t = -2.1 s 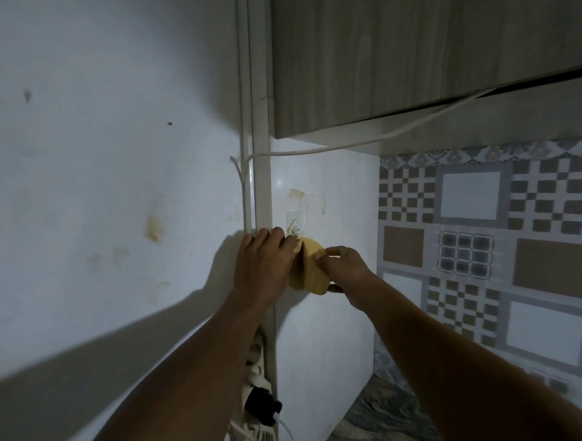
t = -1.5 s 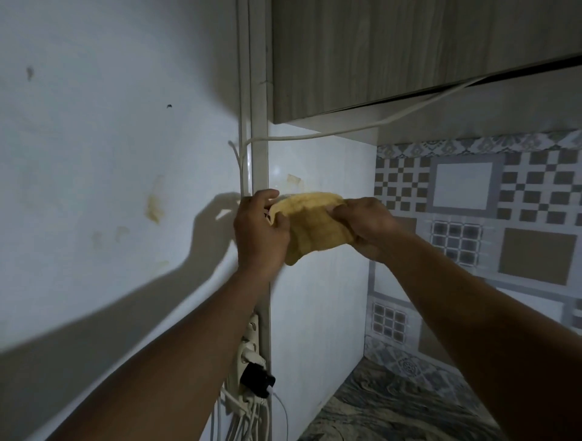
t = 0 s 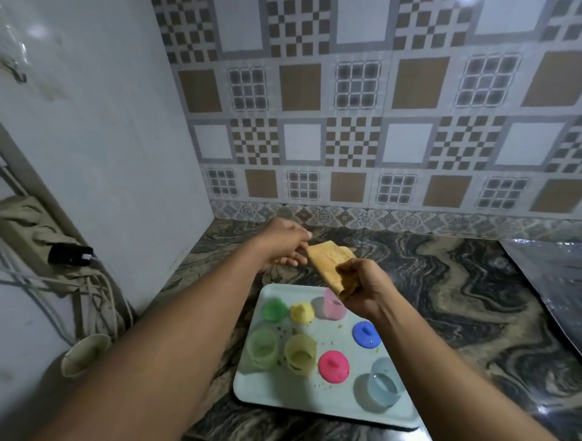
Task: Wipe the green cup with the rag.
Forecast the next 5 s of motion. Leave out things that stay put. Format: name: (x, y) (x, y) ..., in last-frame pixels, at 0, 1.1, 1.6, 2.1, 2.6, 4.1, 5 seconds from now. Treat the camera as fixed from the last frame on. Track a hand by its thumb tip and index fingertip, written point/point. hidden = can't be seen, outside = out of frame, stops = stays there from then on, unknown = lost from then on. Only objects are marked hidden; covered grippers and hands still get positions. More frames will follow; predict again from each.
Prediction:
yellow rag: (331, 264) (287, 264) (298, 316) (311, 303) (305, 293) (317, 277) (322, 247)
green cup: (263, 346) (268, 281) (279, 284) (298, 268) (293, 261) (295, 250) (297, 252)
left hand: (309, 237)/(309, 241) (276, 272)/(278, 275) (293, 271)/(297, 270) (306, 248)/(302, 249) (305, 256)/(310, 259) (306, 267)/(300, 239) (308, 266)/(303, 250)
right hand: (338, 273)/(326, 260) (277, 285)/(287, 264) (317, 271)/(291, 278) (324, 264)/(308, 270) (329, 249)/(300, 260) (341, 249)/(322, 243) (330, 246)/(314, 246)

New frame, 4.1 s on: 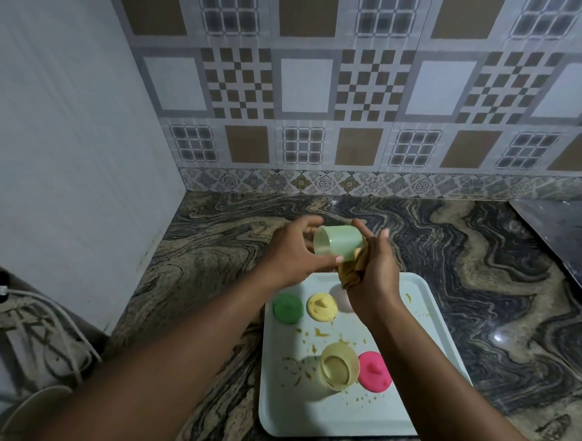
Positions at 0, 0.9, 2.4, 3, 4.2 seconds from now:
yellow rag: (352, 267) (357, 228) (347, 220) (339, 210) (354, 234)
green cup: (338, 243) (343, 245) (333, 237) (325, 226) (314, 224)
left hand: (343, 259)/(323, 218) (346, 258)/(330, 233) (332, 254)/(341, 211) (328, 241)/(320, 208) (317, 234)/(315, 204)
right hand: (384, 231)/(353, 223) (369, 227)/(345, 228) (354, 224)/(340, 226) (351, 213)/(334, 212) (362, 223)/(350, 221)

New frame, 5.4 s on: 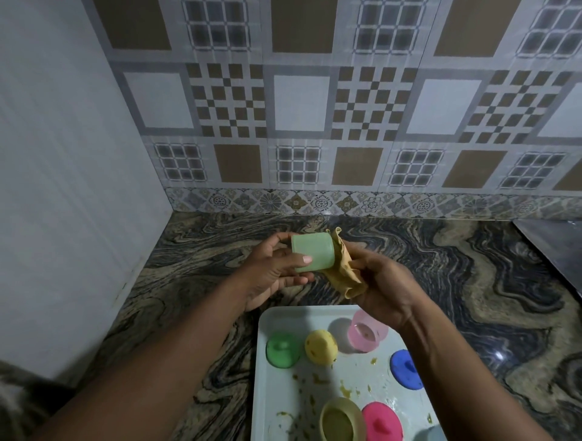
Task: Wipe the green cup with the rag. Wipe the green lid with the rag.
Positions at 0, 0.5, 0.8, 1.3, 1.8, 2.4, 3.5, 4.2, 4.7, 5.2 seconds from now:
yellow rag: (344, 270) (336, 261) (339, 256) (360, 270) (358, 289) (335, 299) (335, 289) (333, 301) (342, 303) (342, 287)
green cup: (313, 252) (321, 260) (324, 267) (301, 265) (293, 282) (293, 295) stops
green lid: (284, 349) (284, 349) (284, 349) (284, 349) (284, 349) (284, 357) (299, 264) (313, 300) (317, 302) (326, 279)
left hand: (310, 260)/(304, 240) (324, 258)/(315, 256) (333, 287)/(325, 247) (309, 280)/(303, 243) (302, 297)/(301, 263) (288, 346)/(287, 338) (297, 266)/(287, 274) (314, 276)/(311, 273) (323, 281)/(321, 281) (325, 266)/(326, 269)
right hand: (348, 267)/(325, 244) (344, 233)/(325, 240) (348, 233)/(329, 251) (375, 247)/(358, 254) (359, 284)/(348, 275) (341, 296)/(332, 291) (351, 263)/(324, 267) (319, 273)/(326, 275) (338, 285)/(332, 281) (342, 276)/(346, 271)

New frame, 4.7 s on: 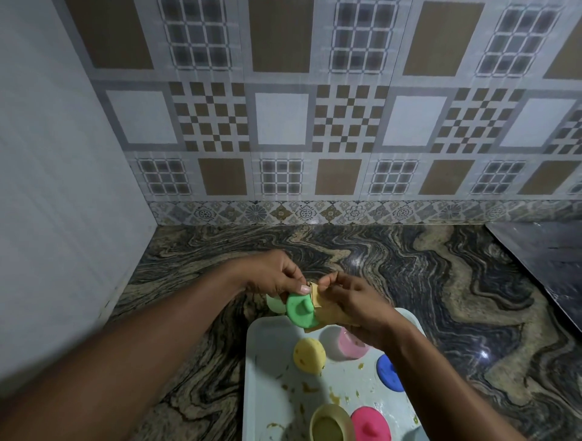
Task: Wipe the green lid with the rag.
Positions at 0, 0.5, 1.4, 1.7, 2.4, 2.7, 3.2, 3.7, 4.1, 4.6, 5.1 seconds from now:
yellow rag: (327, 309) (327, 294) (325, 282) (330, 293) (322, 274) (317, 268) (313, 270) (330, 269) (316, 278) (332, 285) (334, 287)
green lid: (303, 309) (311, 287) (313, 285) (312, 296) (307, 274) (308, 255) (303, 253) (310, 263) (295, 281) (283, 287) (284, 289)
left hand: (309, 289)/(307, 289) (310, 274)/(312, 277) (306, 236)/(304, 269) (314, 241)/(308, 276) (286, 238)/(293, 263) (275, 231)/(289, 254) (271, 234)/(284, 253) (310, 259)/(317, 246) (303, 278)/(302, 266) (290, 286)/(283, 279) (288, 282)/(279, 281)
right hand: (323, 292)/(318, 289) (327, 283)/(330, 278) (325, 269)/(325, 269) (326, 275)/(325, 276) (321, 267)/(320, 266) (323, 259)/(322, 260) (324, 259)/(325, 258) (333, 261)/(330, 256) (321, 269)/(317, 270) (342, 277)/(331, 274) (343, 277)/(329, 274)

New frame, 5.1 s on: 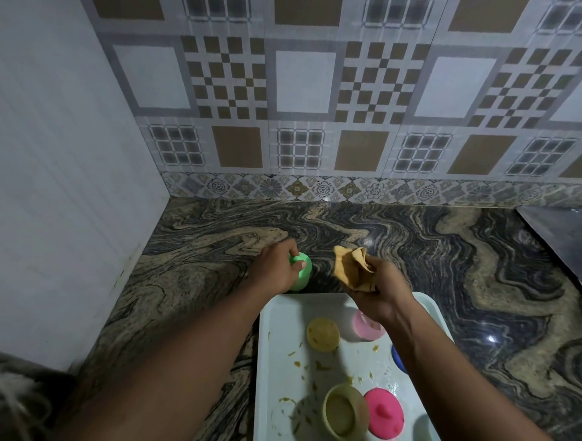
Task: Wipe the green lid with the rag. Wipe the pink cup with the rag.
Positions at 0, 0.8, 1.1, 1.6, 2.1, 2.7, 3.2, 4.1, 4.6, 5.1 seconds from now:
yellow rag: (353, 268) (435, 297) (419, 288) (376, 320) (376, 315) (361, 295) (393, 278) (386, 238) (380, 242) hidden
pink cup: (367, 326) (380, 317) (389, 292) (377, 295) (378, 287) (377, 273) (387, 251) (372, 259) (372, 266) (368, 267)
left hand: (304, 260)/(295, 258) (383, 333)/(376, 321) (390, 288)/(395, 292) (376, 277)/(379, 280) (375, 269)/(381, 271) (379, 259)/(383, 259) (382, 265)/(373, 265) (371, 277)/(372, 234) (369, 283)/(374, 237) (374, 285)/(365, 236)
right hand: (363, 258)/(348, 254) (458, 280)/(434, 273) (416, 284)/(408, 269) (386, 275)/(360, 281) (391, 268)/(360, 271) (393, 254)/(363, 257) (408, 245)/(382, 240) (397, 244)/(378, 236) (393, 249)/(376, 242) (389, 250)/(374, 245)

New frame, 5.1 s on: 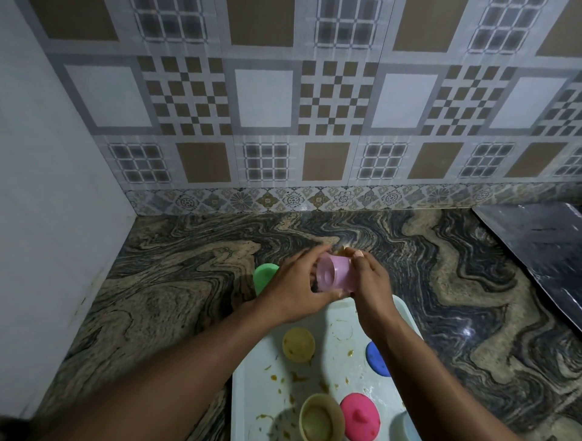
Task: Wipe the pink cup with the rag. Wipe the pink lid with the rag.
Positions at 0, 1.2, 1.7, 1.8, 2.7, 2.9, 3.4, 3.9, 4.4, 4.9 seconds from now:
yellow rag: hidden (353, 274) (366, 277) (366, 279) (429, 311) (443, 323) (426, 327) (363, 295) (367, 292) (349, 283)
pink cup: (336, 274) (315, 262) (305, 270) (309, 272) (303, 283) (303, 283) (303, 283) hidden hidden hidden
pink lid: (360, 416) (360, 416) (360, 416) (360, 416) (360, 416) (360, 416) (368, 400) (346, 289) (335, 273) (339, 265)
left hand: (342, 291)/(331, 243) (319, 282)/(310, 246) (305, 283)/(313, 252) (309, 286)/(316, 257) (360, 378)/(371, 359) (363, 408)/(372, 393) (367, 385)/(358, 379) (349, 282)/(345, 275) (331, 276)/(322, 275) (339, 273)/(329, 274)
right hand: (355, 255)/(340, 252) (362, 256)/(346, 261) (390, 261)/(358, 262) (385, 267)/(358, 264) (458, 289)/(420, 286) (473, 301)/(432, 296) (439, 308)/(417, 302) (379, 319)/(361, 285) (383, 273)/(361, 267) (349, 271)/(345, 267)

